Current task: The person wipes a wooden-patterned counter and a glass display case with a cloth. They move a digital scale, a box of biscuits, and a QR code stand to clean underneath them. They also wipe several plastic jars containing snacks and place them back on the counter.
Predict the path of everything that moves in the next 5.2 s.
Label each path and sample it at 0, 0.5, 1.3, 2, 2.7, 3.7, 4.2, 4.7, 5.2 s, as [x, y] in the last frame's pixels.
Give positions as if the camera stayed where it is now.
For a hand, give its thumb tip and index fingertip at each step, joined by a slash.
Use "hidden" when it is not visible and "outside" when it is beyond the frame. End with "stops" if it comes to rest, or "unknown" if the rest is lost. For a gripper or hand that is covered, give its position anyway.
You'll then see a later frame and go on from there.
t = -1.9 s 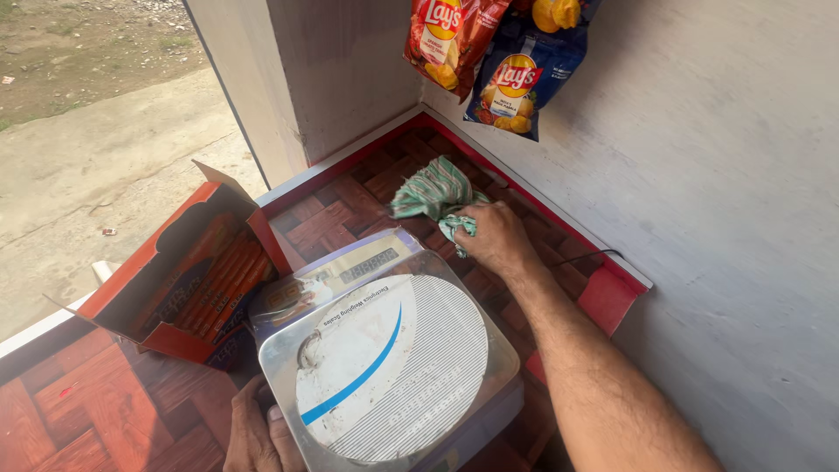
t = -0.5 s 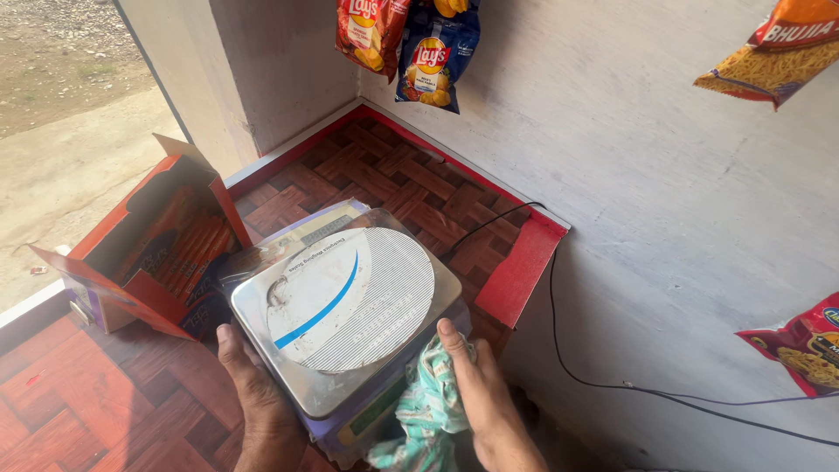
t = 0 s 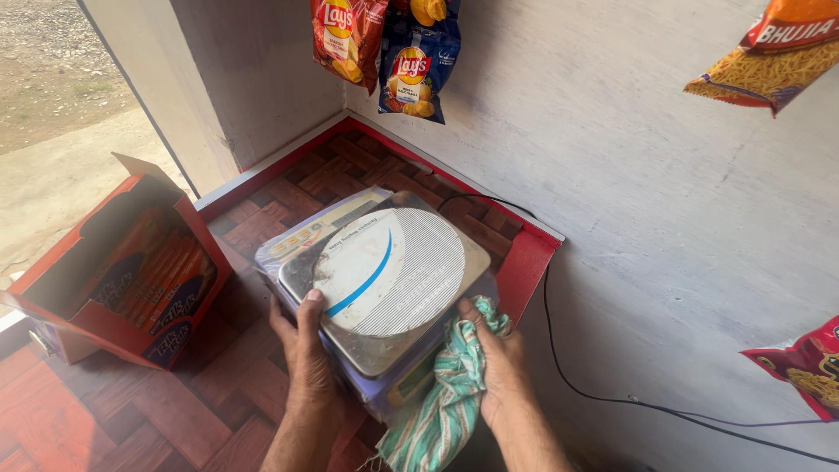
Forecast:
green striped cloth: [446, 391] [517, 316] [288, 283] [280, 226] outside outside outside outside [212, 435]
purple digital scale: [378, 299] [431, 244] [414, 253] stops
left hand: [318, 292]/[267, 306] [402, 250]/[342, 271] [255, 330]/[253, 295] [253, 339]/[256, 319] outside outside outside outside [171, 415]/[145, 420]
right hand: [464, 307]/[465, 315] [524, 234]/[528, 244] [281, 307]/[260, 276] [256, 271]/[242, 243] outside outside outside/[274, 462] outside/[197, 471] [151, 339]/[201, 249]

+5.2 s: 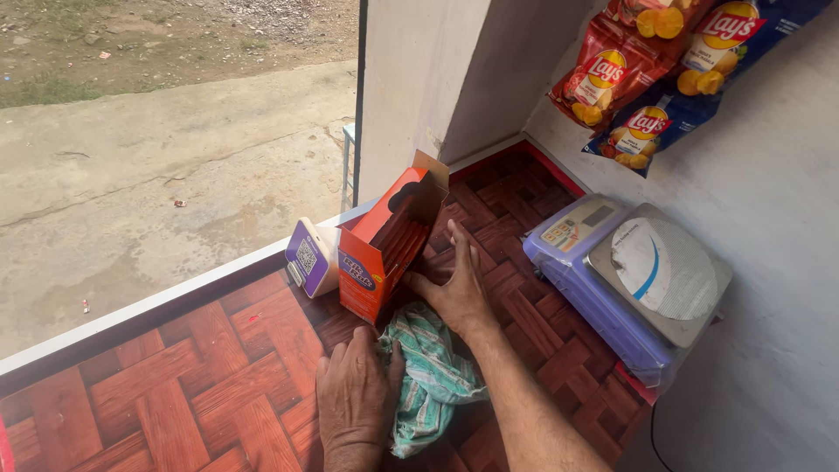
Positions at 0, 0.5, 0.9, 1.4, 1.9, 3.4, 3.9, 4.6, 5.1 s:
green striped cloth: [427, 376] [425, 361] [423, 358] [513, 330] [529, 342] [407, 338] [423, 332] [473, 300] [490, 297]
orange Rik Rak biscuit box: [391, 243] [411, 238] [432, 248] [542, 227] [746, 231] [724, 238] stops
purple and white QR code speaker stand: [313, 257] [313, 257] [313, 257] [313, 257] [313, 257] [313, 257] [357, 261] [514, 215] [606, 201]
left hand: [400, 346]/[376, 343] [386, 336]/[353, 284] [388, 315]/[362, 283] [519, 329]/[519, 278] [516, 338]/[519, 289] [372, 325]/[337, 301] [379, 292]/[325, 243] [508, 250]/[493, 178] [601, 240]/[572, 173]
right hand: [403, 280]/[448, 221] [424, 286]/[422, 232] [430, 299]/[440, 271] [516, 281]/[554, 269] [667, 280]/[754, 283] [393, 370]/[392, 327] [409, 361]/[433, 317] [433, 343]/[456, 312] [416, 319]/[458, 291]

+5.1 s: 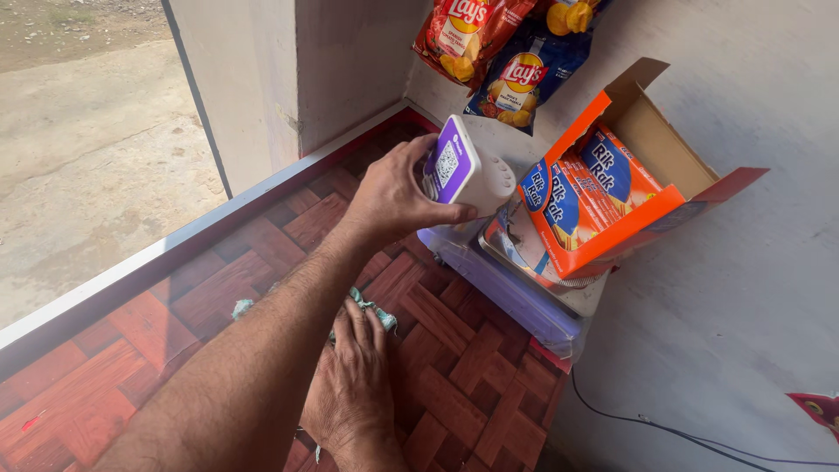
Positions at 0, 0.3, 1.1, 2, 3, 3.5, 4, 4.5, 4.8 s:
green striped cloth: [361, 309] [272, 311] [275, 297] outside outside outside outside outside outside
purple and white QR code speaker stand: [468, 168] [508, 204] [514, 225] stops
left hand: [471, 217]/[431, 137] [515, 258]/[485, 165] outside outside outside outside outside outside outside
right hand: [260, 369]/[319, 311] [277, 366]/[326, 309] [230, 326]/[283, 277] outside outside outside outside outside outside

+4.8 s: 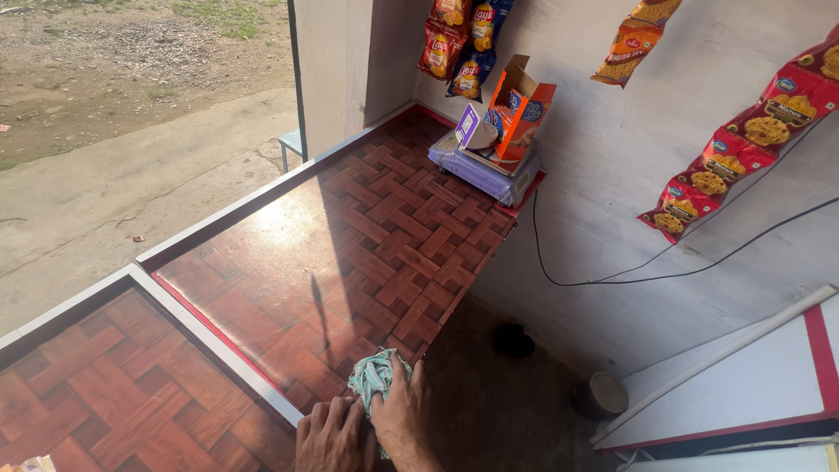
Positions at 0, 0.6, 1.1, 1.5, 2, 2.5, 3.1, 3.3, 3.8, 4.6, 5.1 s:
green striped cloth: [375, 379] [368, 385] [434, 462] outside outside outside hidden outside outside outside outside
left hand: [372, 436]/[362, 396] [364, 436]/[352, 397] [409, 459]/[392, 417] outside/[536, 465] outside outside outside outside outside outside outside
right hand: [378, 396]/[397, 358] [379, 402]/[394, 361] outside/[464, 447] outside outside outside unknown

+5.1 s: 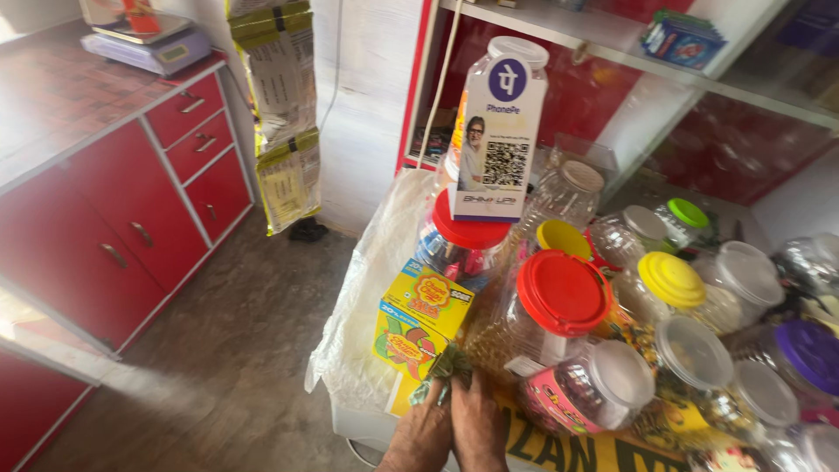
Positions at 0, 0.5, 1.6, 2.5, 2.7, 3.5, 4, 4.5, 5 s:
green striped cloth: [443, 374] [453, 368] [279, 385] [280, 247] [299, 231] [395, 210] [340, 287] [271, 223] [291, 153]
left hand: [441, 428]/[448, 402] [443, 429]/[453, 392] [285, 384]/[294, 361] [270, 251]/[280, 231] [290, 235]/[305, 236] [382, 197]/[402, 200] [338, 257]/[354, 259] [268, 209]/[285, 212] [261, 159]/[281, 162]
right hand: [461, 395]/[458, 382] [463, 416]/[459, 364] [291, 423]/[294, 371] [268, 268]/[294, 236] [279, 236]/[313, 220] [382, 184]/[407, 185] [326, 263]/[345, 260] [251, 210]/[270, 205] [295, 129]/[326, 124]

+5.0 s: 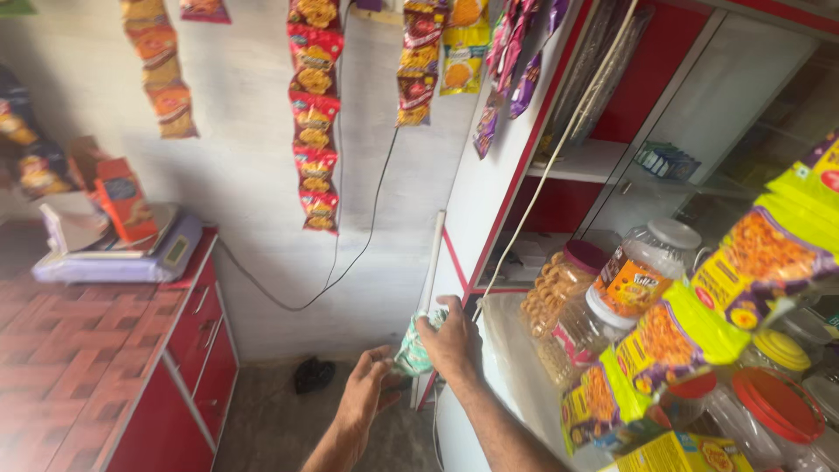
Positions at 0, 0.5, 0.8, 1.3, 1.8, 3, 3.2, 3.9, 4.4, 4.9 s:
green striped cloth: [419, 345] [508, 317] [564, 282] [626, 274] [614, 220] [568, 329] [557, 332] [492, 322] outside hidden
plastic jar with orange label: [642, 273] [642, 273] [642, 273] [660, 257] [637, 203] [592, 227] [594, 226] [594, 226] hidden hidden
clear white-lidded snack jar with red label: [582, 341] [582, 341] [582, 341] [582, 341] [582, 341] [563, 309] [558, 308] [465, 311] outside hidden
left hand: [388, 363]/[392, 352] [506, 341]/[501, 324] [573, 321]/[557, 273] [637, 313]/[617, 243] [624, 232]/[603, 198] [575, 255]/[551, 230] [544, 277]/[544, 261] [479, 331]/[441, 267] [66, 452]/outside unknown
right hand: [420, 318]/[442, 300] [509, 295]/[531, 279] [563, 263]/[599, 240] [629, 246]/[679, 232] [613, 207]/[650, 177] [561, 299]/[615, 283] [545, 310]/[599, 280] [477, 283]/[500, 267] outside/[173, 447] unknown

